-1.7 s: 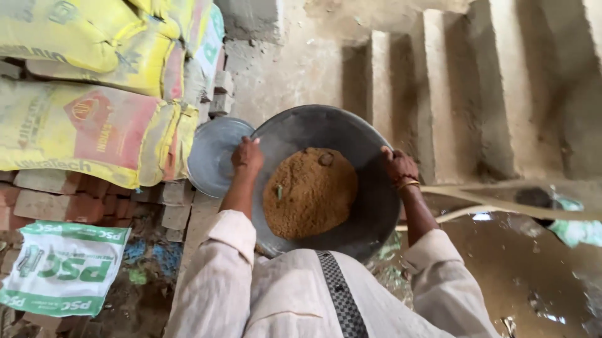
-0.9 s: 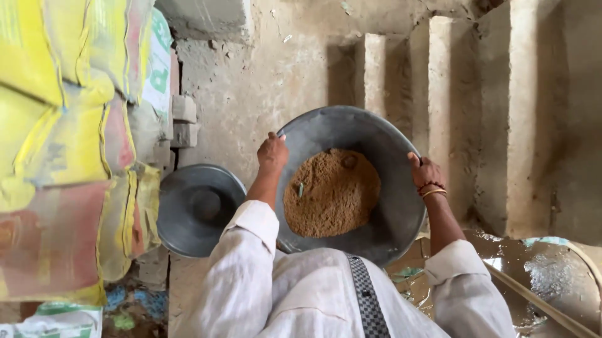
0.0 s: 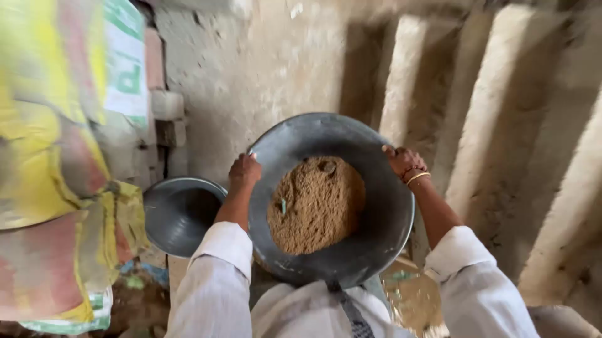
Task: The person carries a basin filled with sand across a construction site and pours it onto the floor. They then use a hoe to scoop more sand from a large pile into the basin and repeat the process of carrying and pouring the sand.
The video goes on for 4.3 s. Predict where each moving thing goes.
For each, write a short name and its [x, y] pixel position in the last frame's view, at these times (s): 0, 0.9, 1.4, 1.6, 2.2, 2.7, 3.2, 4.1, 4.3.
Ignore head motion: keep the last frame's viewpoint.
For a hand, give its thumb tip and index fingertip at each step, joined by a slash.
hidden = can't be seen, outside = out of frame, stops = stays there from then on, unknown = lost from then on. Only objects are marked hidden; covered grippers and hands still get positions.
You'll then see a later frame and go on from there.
grey metal basin: [325, 199] [311, 128] [312, 117] [315, 116] [301, 110] stops
grey metal basin: [183, 216] [183, 216] [183, 216] [183, 216] [199, 207] [202, 178] [349, 195] outside outside
right hand: [385, 146]/[396, 154] [364, 120]/[373, 119] [373, 109]/[384, 101] [346, 122]/[359, 114] [318, 147]/[324, 145] [299, 151]/[308, 125] [461, 67]/[461, 56] outside outside

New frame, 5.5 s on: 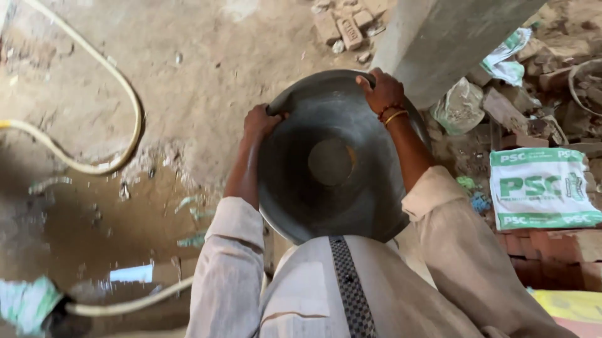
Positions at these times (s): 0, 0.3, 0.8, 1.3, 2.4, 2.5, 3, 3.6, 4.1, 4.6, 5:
grey metal basin: [339, 160] [332, 116] [315, 51] outside outside outside outside outside outside outside outside
left hand: [287, 116]/[272, 115] [288, 69]/[273, 69] [271, 7]/[254, 10] outside outside outside outside outside outside outside outside
right hand: [357, 77]/[372, 75] [352, 39]/[365, 38] outside outside outside outside outside outside outside outside outside

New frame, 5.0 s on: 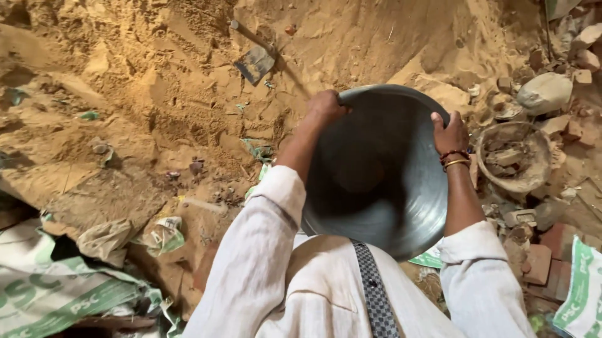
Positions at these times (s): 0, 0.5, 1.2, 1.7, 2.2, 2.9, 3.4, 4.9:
grey metal basin: [374, 172] [381, 124] [349, 114] [344, 111] [317, 77] [332, 82] [332, 82] [375, 119]
hoe with wooden handle: [256, 52] [256, 52] [256, 52] [256, 52] [256, 52] [256, 52] [256, 52] [214, 86]
left hand: [352, 111]/[338, 103] [364, 56]/[352, 49] [319, 55]/[305, 54] [300, 84]/[291, 94] [311, 70]/[289, 79] [326, 24]/[315, 42] [252, 5]/[228, 16] [236, 50]/[231, 57]
right hand: [434, 113]/[452, 113] [434, 64]/[450, 62] [401, 100]/[404, 107] [389, 70]/[392, 69] [367, 62]/[366, 60] [336, 34]/[331, 37] [318, 50]/[319, 55] [356, 120]/[358, 120]

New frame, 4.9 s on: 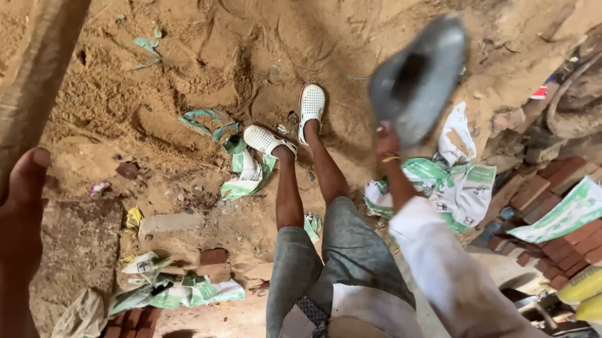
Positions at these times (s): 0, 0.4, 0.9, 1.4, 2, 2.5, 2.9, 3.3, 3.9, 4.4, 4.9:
grey metal basin: [419, 80] [376, 92] [408, 81] stops
hoe with wooden handle: [39, 75] [62, 27] outside outside outside outside outside outside outside outside [314, 98]
left hand: [45, 179]/[47, 191] [5, 173]/outside outside [164, 33]/[178, 36] outside outside outside outside outside outside outside/[294, 12]
right hand: [384, 123]/[387, 119] [342, 149]/[350, 139] [173, 89]/[152, 101] [199, 133]/[201, 127] [315, 151]/[321, 132] [241, 88]/[245, 37] outside [167, 48]/[185, 14] [141, 34]/[191, 10] outside/[95, 1] [457, 266]/[460, 221]

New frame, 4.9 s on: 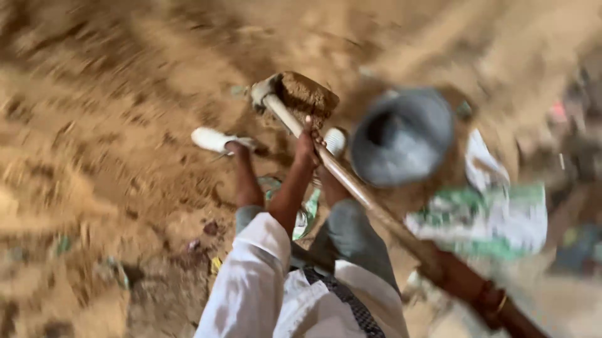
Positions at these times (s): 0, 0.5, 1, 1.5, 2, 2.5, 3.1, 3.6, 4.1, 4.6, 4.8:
hoe with wooden handle: [334, 167] [384, 162] [253, 90] [275, 137] [298, 139] [419, 187] [265, 168] [277, 170] [280, 161] [388, 173] [426, 182]
left hand: [309, 119]/[312, 132] [373, 128]/[377, 136] [278, 95]/[281, 104] [322, 165]/[323, 171] [304, 123]/[310, 126] [413, 157]/[414, 166] [240, 133]/[247, 144] [323, 170]/[329, 176] [302, 151]/[309, 153] [376, 149]/[378, 147] [420, 158]/[423, 166]
right hand: [420, 260]/[423, 234] [462, 261]/[463, 241] [288, 163]/[299, 147] [312, 209]/[316, 193] [326, 189]/[326, 183] [505, 286]/[509, 264] [309, 211]/[310, 181] [323, 224]/[322, 215] [307, 197]/[310, 196] [472, 256]/[469, 235] [503, 284]/[504, 266]

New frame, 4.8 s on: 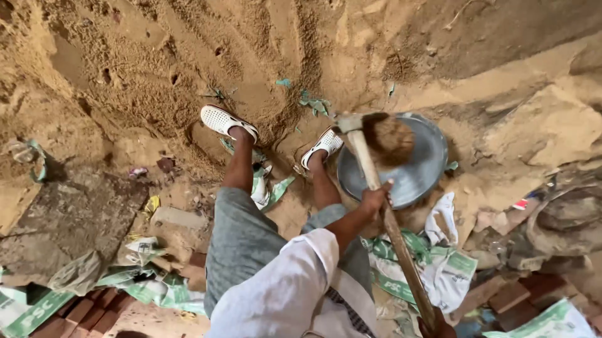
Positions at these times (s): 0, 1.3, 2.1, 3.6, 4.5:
hoe with wooden handle: [384, 207] [273, 175] [353, 212] [267, 118] [330, 124]
left hand: [388, 182]/[387, 192] [287, 187]/[287, 191] [361, 181]/[358, 192] [295, 120]/[297, 128] [336, 110]/[340, 121]
right hand: [409, 334]/[416, 317] [279, 225]/[284, 225] [371, 336]/[387, 319] [269, 174]/[274, 174] [412, 234]/[420, 208]

